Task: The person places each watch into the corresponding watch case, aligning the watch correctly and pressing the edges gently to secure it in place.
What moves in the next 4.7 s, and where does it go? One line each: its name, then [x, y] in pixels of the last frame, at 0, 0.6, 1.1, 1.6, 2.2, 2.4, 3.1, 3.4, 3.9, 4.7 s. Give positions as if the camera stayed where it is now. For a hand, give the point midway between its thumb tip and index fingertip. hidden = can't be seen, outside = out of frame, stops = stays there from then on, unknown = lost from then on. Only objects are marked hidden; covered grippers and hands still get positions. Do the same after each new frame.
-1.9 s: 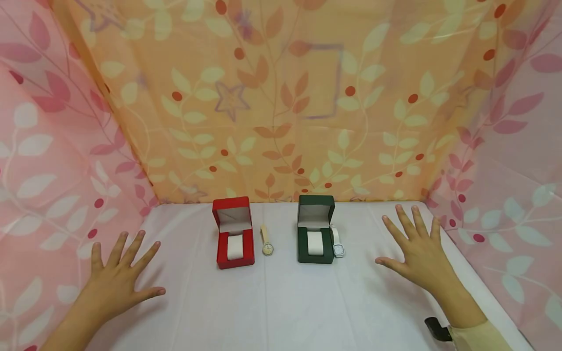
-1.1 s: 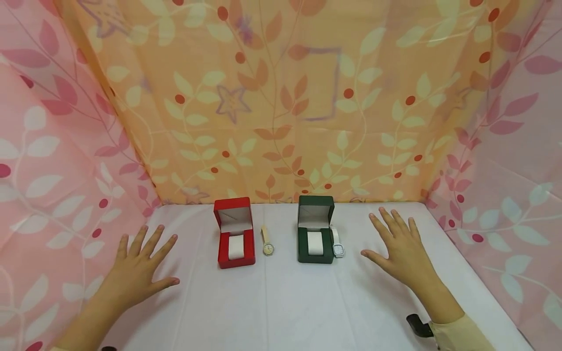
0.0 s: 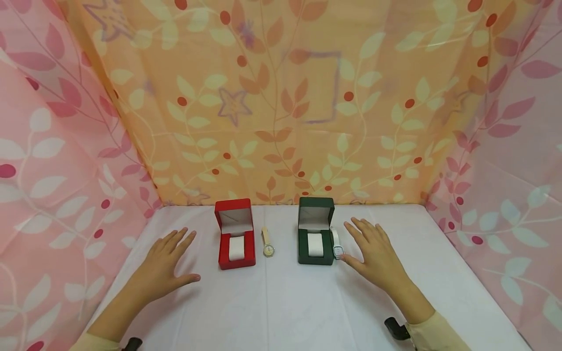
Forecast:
left hand: [195, 258] [203, 255] [207, 251] [212, 248] [218, 246] [220, 245] [228, 246] [231, 246] [232, 248] [235, 249]
right hand: [342, 242] [327, 241] [315, 242] [303, 243] [289, 244] [284, 243] [270, 244] [268, 245] [267, 248] [268, 252]

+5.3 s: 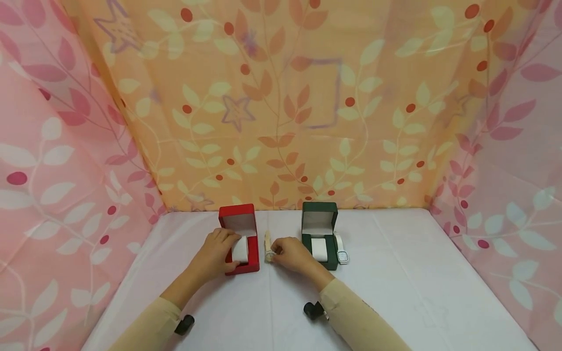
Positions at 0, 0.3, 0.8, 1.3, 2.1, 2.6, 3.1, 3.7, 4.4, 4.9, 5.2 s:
round-faced watch with cream strap: [270, 253] [269, 251] [270, 251] [279, 249] [292, 254] [301, 258] [302, 257] [299, 263] [294, 261] [288, 252] [286, 252]
white watch cushion: [240, 250] [238, 245] [239, 249] [242, 247] [251, 253] [269, 261] [277, 267] [286, 275] [287, 272] [282, 263] [280, 261]
left hand: [237, 252] [235, 249] [236, 251] [238, 249] [250, 257] [266, 266] [274, 271] [283, 277] [284, 274] [279, 266] [278, 264]
right hand: [271, 257] [269, 255] [271, 254] [277, 250] [292, 255] [300, 259] [301, 257] [298, 263] [297, 263] [293, 270] [291, 273]

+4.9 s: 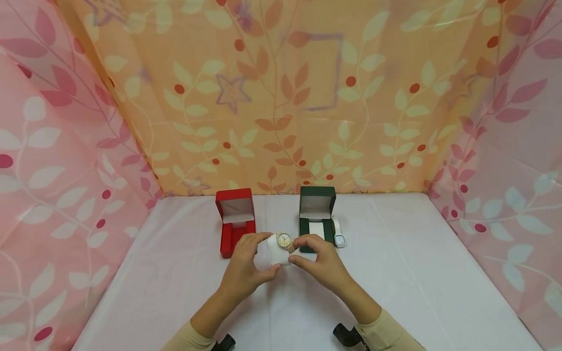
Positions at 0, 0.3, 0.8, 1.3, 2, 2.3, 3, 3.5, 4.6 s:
round-faced watch with cream strap: [284, 240] [283, 240] [283, 239] [283, 236] [281, 235] [279, 234] [285, 242] [288, 248] [288, 252]

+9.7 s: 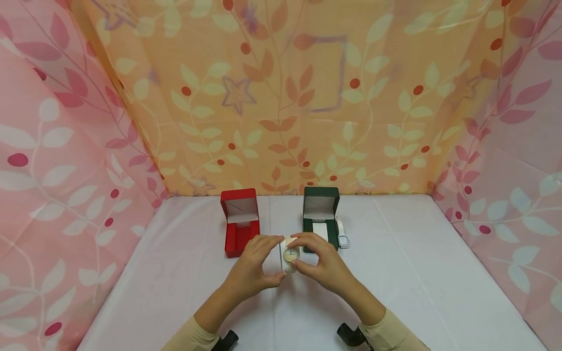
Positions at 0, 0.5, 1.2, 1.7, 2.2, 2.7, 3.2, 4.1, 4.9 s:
round-faced watch with cream strap: [291, 254] [285, 252] [284, 251] [283, 251] [272, 245] [253, 238] [244, 234] stops
white watch cushion: [289, 255] [284, 252] [284, 252] [283, 251] [272, 246] [254, 239] [244, 236] stops
left hand: [284, 258] [280, 256] [279, 254] [277, 252] [264, 248] [246, 241] [235, 238] stops
right hand: [288, 256] [290, 251] [292, 253] [290, 252] [278, 246] [260, 238] [249, 234] stops

